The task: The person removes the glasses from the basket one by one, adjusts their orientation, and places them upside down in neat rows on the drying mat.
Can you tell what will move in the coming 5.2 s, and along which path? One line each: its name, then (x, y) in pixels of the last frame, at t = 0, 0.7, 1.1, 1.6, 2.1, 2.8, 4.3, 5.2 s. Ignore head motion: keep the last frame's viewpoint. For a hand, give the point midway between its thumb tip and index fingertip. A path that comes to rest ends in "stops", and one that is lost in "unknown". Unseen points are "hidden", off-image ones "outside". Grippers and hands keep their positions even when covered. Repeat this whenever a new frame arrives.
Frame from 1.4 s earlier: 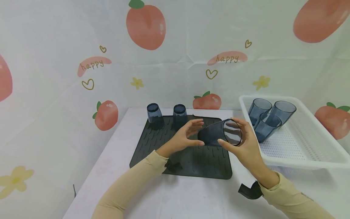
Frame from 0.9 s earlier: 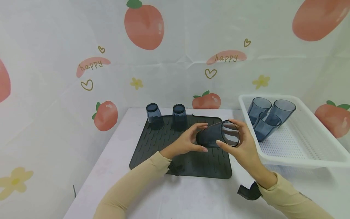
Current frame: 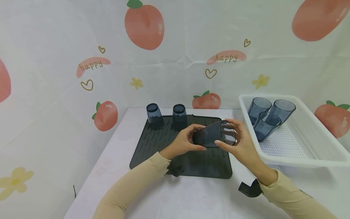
blue translucent glass: (214, 134) (208, 134) (207, 133) (207, 135) (205, 137) (201, 120) (205, 114) (205, 118)
left hand: (204, 139) (197, 135) (195, 131) (197, 129) (199, 129) (200, 112) (207, 104) (207, 107)
right hand: (221, 132) (221, 135) (220, 137) (215, 142) (214, 148) (214, 162) (215, 165) (215, 166)

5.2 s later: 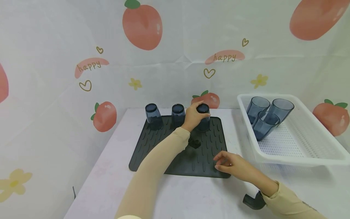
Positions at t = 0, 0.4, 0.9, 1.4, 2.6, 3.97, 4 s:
right hand: (213, 166) (213, 165) (212, 166) (212, 165) (229, 135) (275, 100) (275, 100)

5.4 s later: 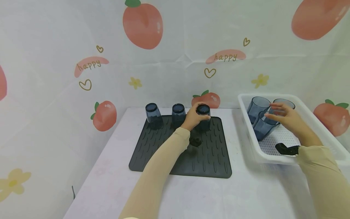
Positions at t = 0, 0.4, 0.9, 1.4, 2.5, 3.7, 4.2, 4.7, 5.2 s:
blue translucent glass: (265, 126) (265, 126) (265, 126) (266, 126) (265, 126) (270, 126) (275, 116) (278, 110) (275, 108)
right hand: (267, 109) (265, 113) (264, 115) (263, 116) (263, 117) (270, 116) (278, 106) (283, 97) (281, 98)

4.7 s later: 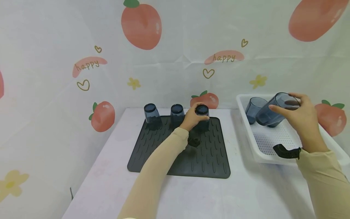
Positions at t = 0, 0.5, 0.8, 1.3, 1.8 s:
blue translucent glass: (276, 110) (273, 108) (268, 108) (258, 110) hidden
right hand: (281, 97) (279, 98) (276, 99) (265, 102) unknown

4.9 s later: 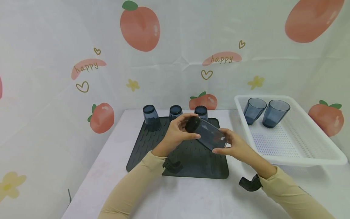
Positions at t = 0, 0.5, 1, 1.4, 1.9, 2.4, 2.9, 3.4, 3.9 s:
blue translucent glass: (207, 134) (204, 134) (195, 134) (184, 136) (166, 136) (151, 138) (148, 141) stops
left hand: (197, 126) (195, 123) (190, 124) (181, 126) (164, 127) (149, 130) (145, 133) stops
right hand: (214, 141) (217, 143) (218, 157) (218, 159) stops

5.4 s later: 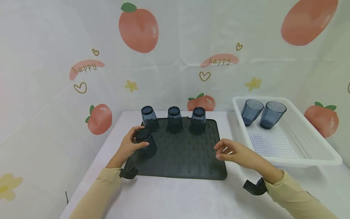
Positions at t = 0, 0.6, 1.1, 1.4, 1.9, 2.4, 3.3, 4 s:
right hand: (215, 154) (231, 116) (251, 87) (264, 84) (277, 91) (278, 100) (276, 105) (275, 106)

